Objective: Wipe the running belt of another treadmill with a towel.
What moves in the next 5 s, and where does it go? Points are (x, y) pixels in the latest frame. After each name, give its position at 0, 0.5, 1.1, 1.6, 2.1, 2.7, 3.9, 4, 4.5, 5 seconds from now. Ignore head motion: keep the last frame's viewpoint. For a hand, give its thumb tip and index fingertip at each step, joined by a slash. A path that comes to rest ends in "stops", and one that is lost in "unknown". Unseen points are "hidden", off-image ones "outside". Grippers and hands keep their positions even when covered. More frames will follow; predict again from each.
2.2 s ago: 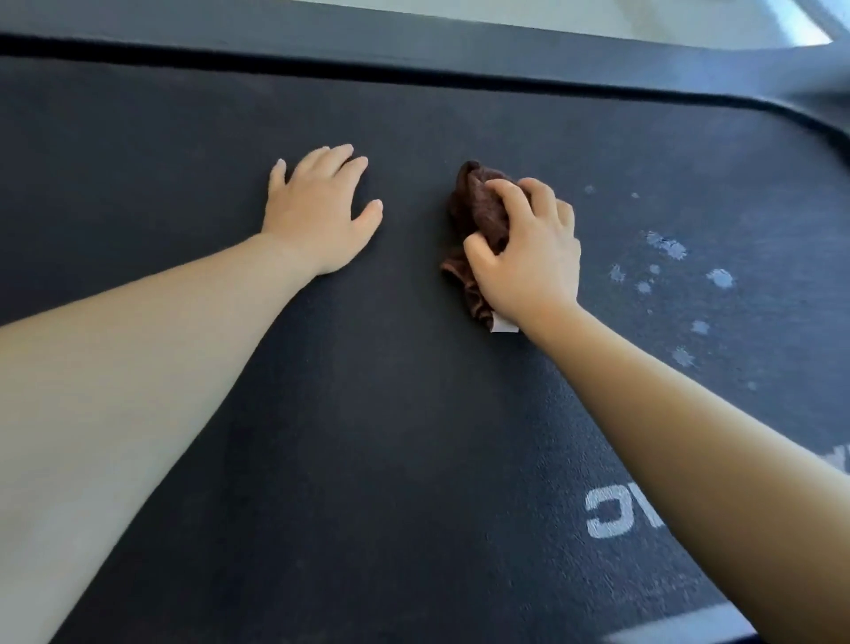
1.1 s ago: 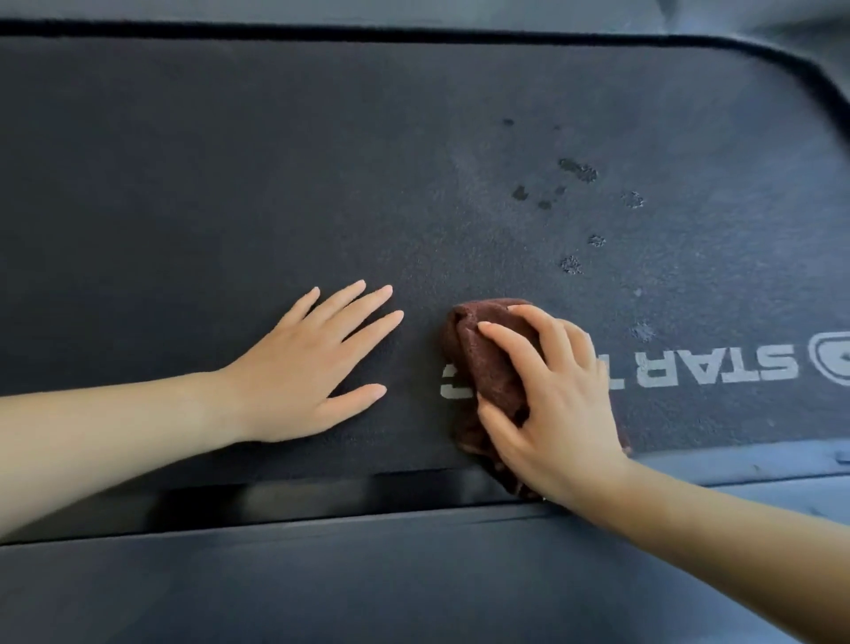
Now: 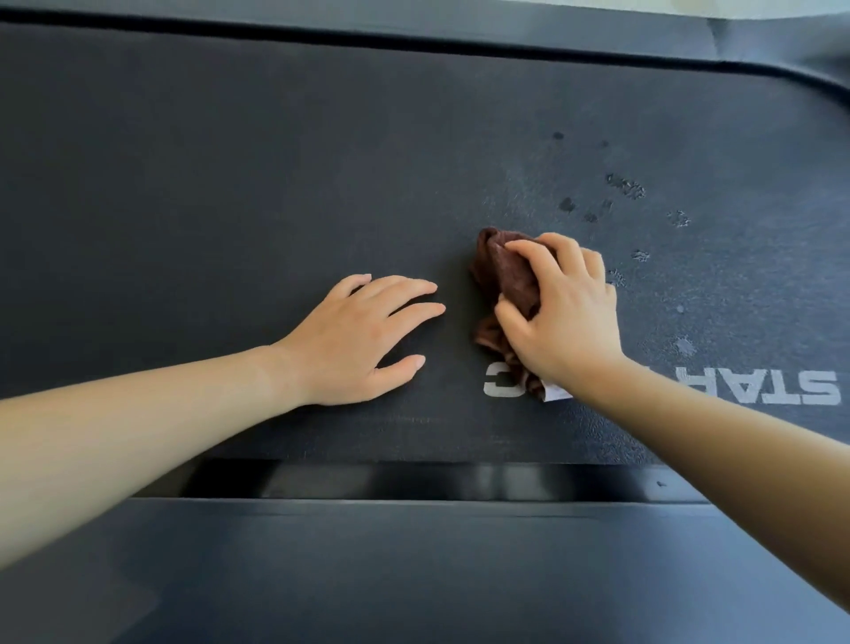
brown towel: (514, 305) (596, 265) (548, 201) (557, 204) (541, 139) (508, 86) (558, 172) (568, 181) (670, 221) (659, 208)
left hand: (419, 355)/(434, 308) (484, 268)/(494, 229) (492, 256)/(496, 217) (490, 253)/(494, 207) (475, 133)/(442, 86) (470, 125)/(438, 86) (455, 136)/(438, 107) (463, 159)/(455, 128) (548, 225)/(560, 198) (565, 201)/(573, 182)
right hand: (502, 295)/(511, 245) (590, 250)/(601, 208) (537, 190)/(540, 152) (546, 197)/(546, 156) (532, 127)/(543, 97) (500, 73)/(504, 47) (553, 169)/(550, 134) (567, 179)/(561, 143) (665, 211)/(686, 177) (653, 197)/(671, 165)

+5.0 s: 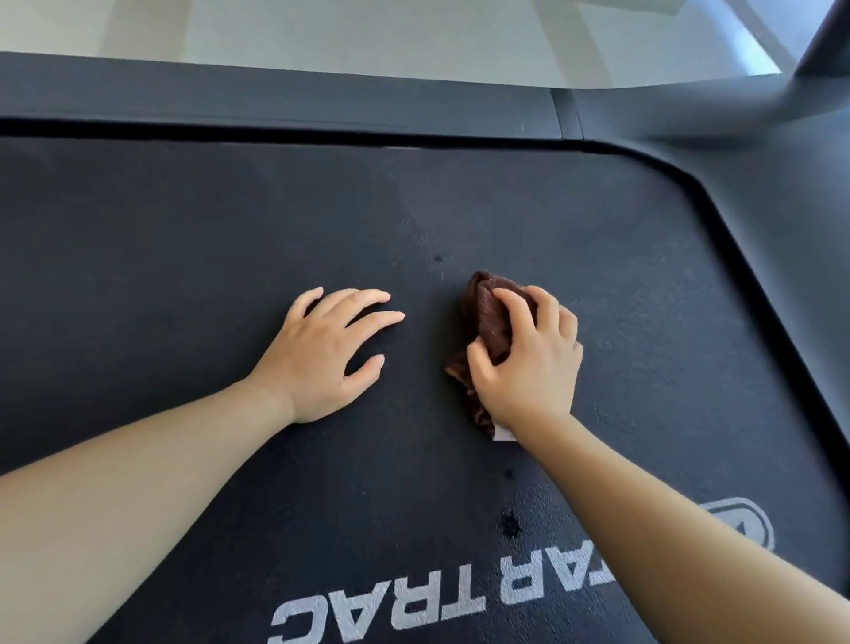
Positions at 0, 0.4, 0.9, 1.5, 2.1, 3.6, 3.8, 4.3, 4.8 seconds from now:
brown towel: (487, 347) (472, 340) (461, 324) (412, 203) (452, 228) (479, 643) (440, 635) (580, 560) (570, 409)
left hand: (380, 354)/(397, 316) (379, 357)/(396, 316) (380, 356)/(399, 314) (375, 268)/(373, 225) (374, 267)/(372, 226) (346, 602)/(351, 515) (328, 605)/(333, 517) (428, 600)/(437, 507) (510, 467)/(496, 394)
right hand: (478, 338)/(498, 293) (460, 336)/(478, 287) (448, 321)/(468, 276) (401, 188)/(417, 152) (444, 219)/(460, 179) outside/(449, 588) outside/(404, 556) (574, 567)/(567, 484) (560, 409)/(560, 351)

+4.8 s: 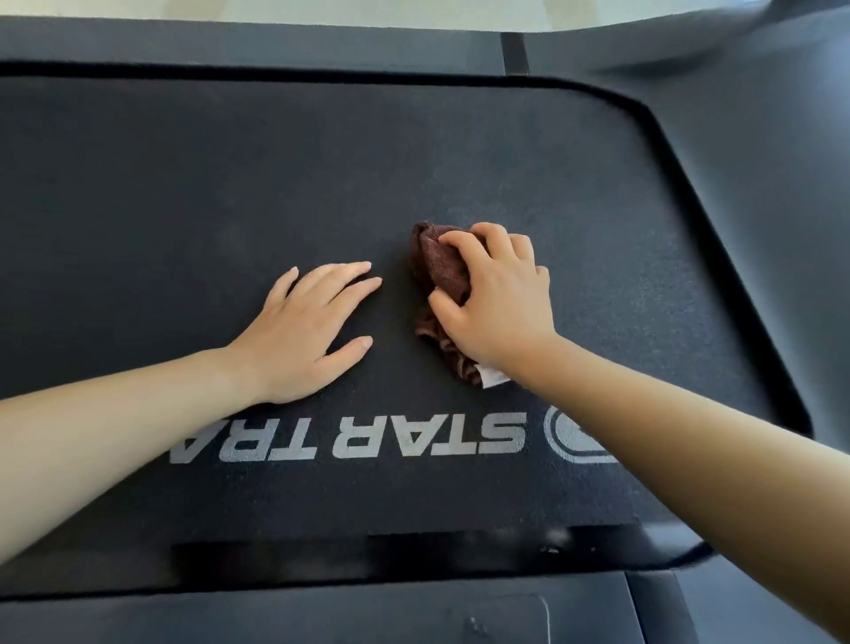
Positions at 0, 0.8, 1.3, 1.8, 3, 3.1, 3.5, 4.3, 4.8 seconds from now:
brown towel: (449, 295) (483, 198) (436, 127) (487, 123) (580, 159) (583, 157) (585, 117) (573, 255) (620, 276)
left hand: (369, 335)/(377, 278) (407, 167)/(398, 133) (406, 145)/(388, 108) (400, 142)/(385, 112) (482, 147)/(479, 118) (494, 156)/(495, 122) (511, 148)/(502, 121) (495, 215)/(493, 178) (514, 304)/(513, 254)
right hand: (432, 287)/(442, 237) (473, 180)/(490, 144) (423, 111)/(431, 83) (480, 108)/(493, 81) (579, 143)/(597, 112) (582, 137)/(600, 109) (585, 101)/(601, 76) (565, 248)/(587, 205) (621, 263)/(643, 225)

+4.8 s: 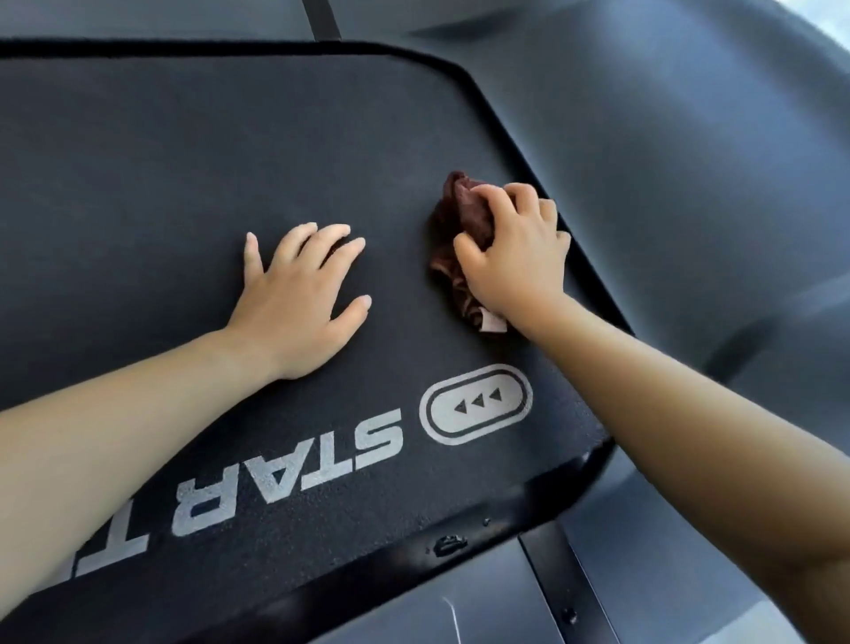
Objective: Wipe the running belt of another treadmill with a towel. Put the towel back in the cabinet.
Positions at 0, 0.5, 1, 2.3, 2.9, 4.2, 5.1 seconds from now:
brown towel: (467, 246) (525, 318) (465, 390) outside hidden hidden hidden
left hand: (367, 296)/(357, 242) (364, 294)/(354, 239) (330, 361)/(338, 299) outside unknown
right hand: (464, 232)/(477, 191) (524, 315)/(530, 261) (458, 384)/(472, 318) outside unknown

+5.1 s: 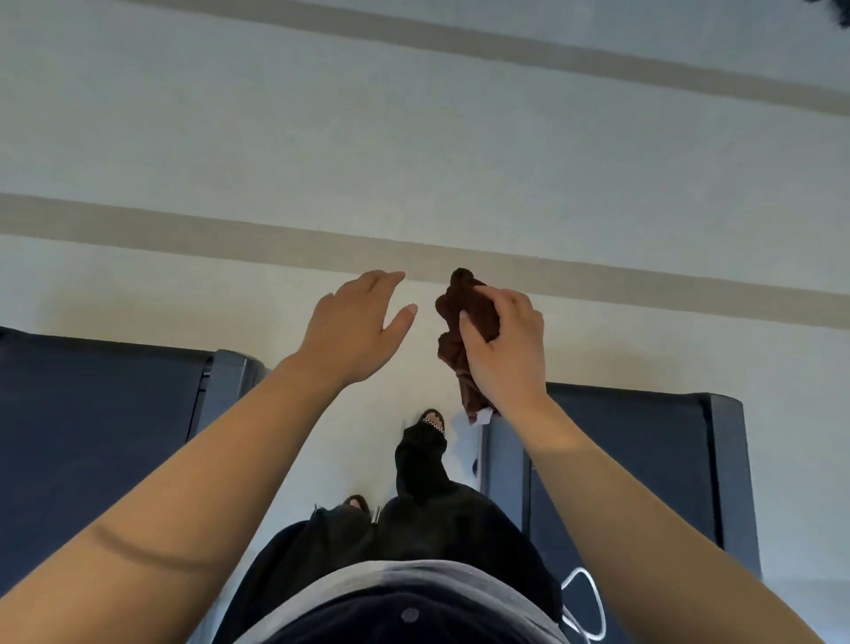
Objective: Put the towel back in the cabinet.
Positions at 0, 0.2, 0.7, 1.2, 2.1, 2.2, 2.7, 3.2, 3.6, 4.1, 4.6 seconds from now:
brown towel: (469, 339) (454, 251) (232, 28) outside outside outside outside outside outside outside outside
left hand: (411, 302)/(401, 267) (386, 214)/(375, 189) (131, 2)/outside outside outside outside outside outside outside outside outside
right hand: (467, 311)/(476, 286) (448, 223)/(453, 200) outside outside outside outside outside outside outside outside outside

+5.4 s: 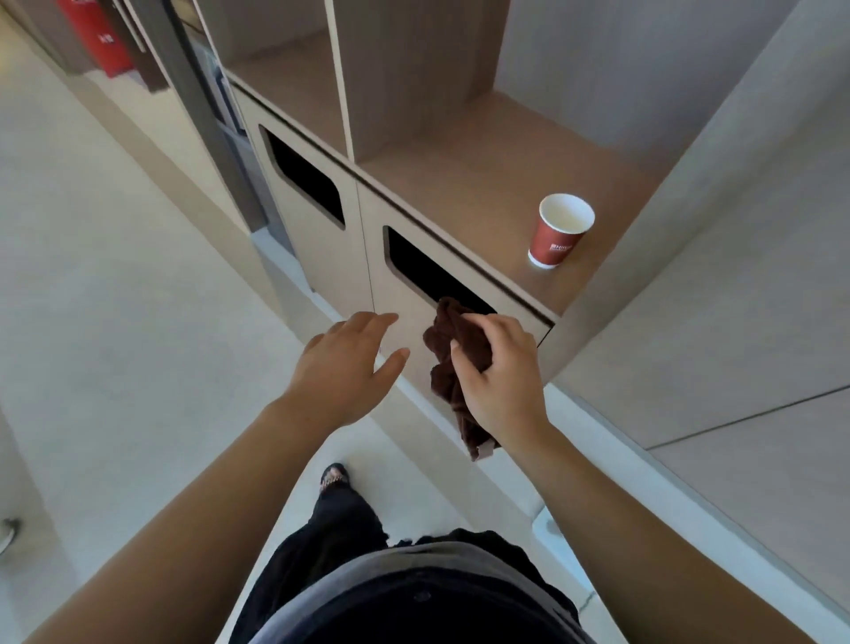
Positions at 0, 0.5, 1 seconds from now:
brown towel: (461, 369) (446, 209) (472, 168)
left hand: (405, 345)/(396, 308) (406, 182)/(417, 162) (434, 165)/(449, 150)
right hand: (455, 346)/(462, 320) (449, 184)/(466, 171) (462, 167)/(497, 152)

